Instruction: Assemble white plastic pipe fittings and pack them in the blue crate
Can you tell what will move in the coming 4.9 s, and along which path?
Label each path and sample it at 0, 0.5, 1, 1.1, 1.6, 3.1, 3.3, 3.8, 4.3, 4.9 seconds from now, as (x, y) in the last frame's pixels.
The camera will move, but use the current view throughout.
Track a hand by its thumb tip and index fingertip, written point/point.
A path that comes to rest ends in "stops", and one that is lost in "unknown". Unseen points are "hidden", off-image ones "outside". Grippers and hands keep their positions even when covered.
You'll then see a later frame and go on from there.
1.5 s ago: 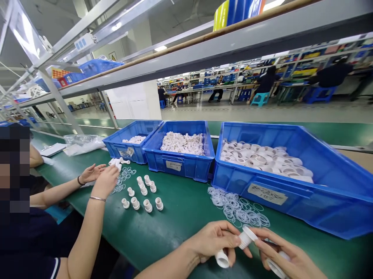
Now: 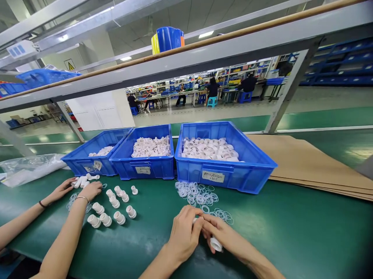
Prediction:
white plastic pipe fitting: (196, 221) (193, 214) (195, 215) (197, 218) (196, 218) (131, 211) stops
white plastic pipe fitting: (216, 244) (218, 232) (219, 221) (219, 219) (219, 223) (202, 257) (201, 270) (182, 236) (190, 231) (177, 237)
thin translucent O-ring: hidden (206, 209) (205, 208) (200, 209) (196, 216) hidden hidden hidden hidden hidden
thin translucent O-ring: hidden hidden hidden hidden hidden hidden hidden (203, 217) (202, 216) (180, 233)
left hand: (200, 219)/(205, 214) (194, 212)/(196, 208) (196, 214)/(196, 209) (199, 218)/(197, 208) (197, 217)/(196, 213) (157, 238)/(162, 218) outside/(212, 267) (186, 230)/(183, 229) (194, 232)/(192, 227) (179, 238)/(178, 234)
right hand: (197, 218)/(201, 230) (211, 211)/(208, 212) (207, 207)/(206, 211) (203, 210)/(203, 215) (200, 216)/(204, 226) (196, 231)/(189, 228) (200, 235)/(188, 236) (207, 212)/(206, 214) (205, 209)/(205, 213) (183, 235)/(187, 243)

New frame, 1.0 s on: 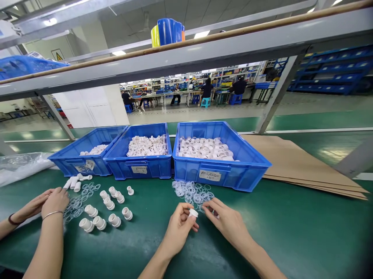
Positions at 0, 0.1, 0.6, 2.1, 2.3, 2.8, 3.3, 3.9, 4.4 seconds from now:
white plastic pipe fitting: (192, 215) (195, 218) (194, 217) (126, 213) stops
white plastic pipe fitting: (218, 220) (218, 218) (218, 223) (203, 265) outside (180, 238) (189, 232) (175, 242) (118, 276)
thin translucent O-ring: (203, 208) (198, 209) (195, 216) hidden hidden hidden hidden hidden hidden
thin translucent O-ring: hidden hidden hidden hidden hidden (201, 216) (200, 215) (180, 235) (129, 255)
left hand: (195, 214)/(194, 208) (199, 218)/(195, 208) (197, 218)/(194, 214) (158, 242)/(162, 221) outside/(216, 271) (186, 231)/(182, 230) (194, 233)/(191, 228) (180, 241)/(177, 236) (120, 254)/(127, 254)
right hand: (205, 207)/(204, 210) (202, 210)/(202, 215) (199, 216)/(204, 226) (197, 232)/(189, 230) (200, 236)/(188, 238) (204, 212)/(204, 213) (203, 209)/(203, 213) (183, 236)/(187, 245) (132, 252)/(136, 264)

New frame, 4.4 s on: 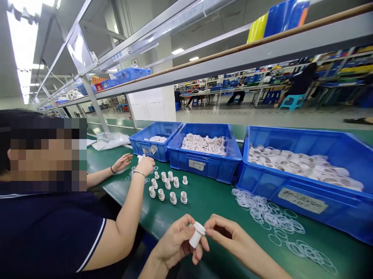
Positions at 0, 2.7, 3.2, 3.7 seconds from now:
white plastic pipe fitting: (196, 235) hidden hidden (168, 215)
bunch of white plastic ring nuts: hidden hidden (281, 166) (272, 136)
left hand: (195, 222)/(195, 226) (286, 180)/(291, 165) (292, 169)/(291, 164) (287, 124)/(276, 127)

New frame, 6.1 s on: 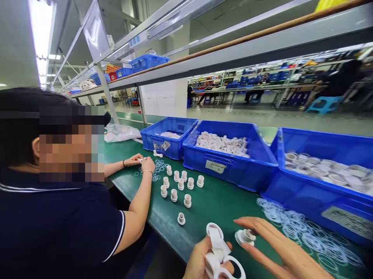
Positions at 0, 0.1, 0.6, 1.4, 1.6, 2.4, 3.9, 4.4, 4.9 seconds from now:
white plastic pipe fitting: (191, 184) (191, 184) (191, 184) (191, 184) (191, 184) (221, 201) hidden hidden hidden
white plastic pipe fitting: (188, 201) (188, 201) (188, 201) (188, 201) (188, 201) (188, 201) (188, 201) (188, 201) (215, 217)
bunch of white plastic ring nuts: (220, 256) (223, 258) (218, 249) (228, 257) (222, 257) (205, 240) hidden hidden (207, 257)
white plastic ring nut: hidden hidden (212, 184) hidden hidden (254, 228) hidden hidden hidden
white plastic ring nut: (214, 232) (216, 232) (215, 230) (226, 232) (220, 228) (219, 204) hidden hidden hidden
white plastic ring nut: hidden hidden hidden hidden hidden hidden (191, 192) (187, 202) (214, 219)
left hand: (215, 229)/(230, 251) (218, 229)/(231, 251) (210, 231)/(216, 240) (217, 225)/(232, 243) (208, 222)/(226, 235) (169, 167)/(181, 169) unknown
right hand: (243, 245)/(233, 224) (236, 248)/(225, 226) (212, 190)/(209, 184) (229, 231)/(222, 229) (221, 230)/(214, 228) (225, 207)/(217, 200) (189, 187)/(189, 193) (188, 196)/(187, 199) (214, 213)/(218, 219)

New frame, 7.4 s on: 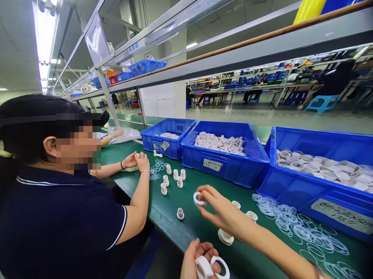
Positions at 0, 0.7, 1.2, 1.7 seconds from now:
white plastic pipe fitting: (180, 182) (194, 196) (218, 223) hidden
bunch of white plastic ring nuts: (210, 268) (203, 266) outside hidden
white plastic ring nut: (199, 198) (194, 198) (218, 227) hidden
white plastic ring nut: (219, 267) (212, 265) outside (227, 229)
left hand: (200, 236)/(209, 245) (194, 234)/(202, 243) (201, 223)/(205, 229) (192, 217)/(189, 217)
right hand: (203, 205)/(201, 204) (194, 198)/(197, 198) unknown

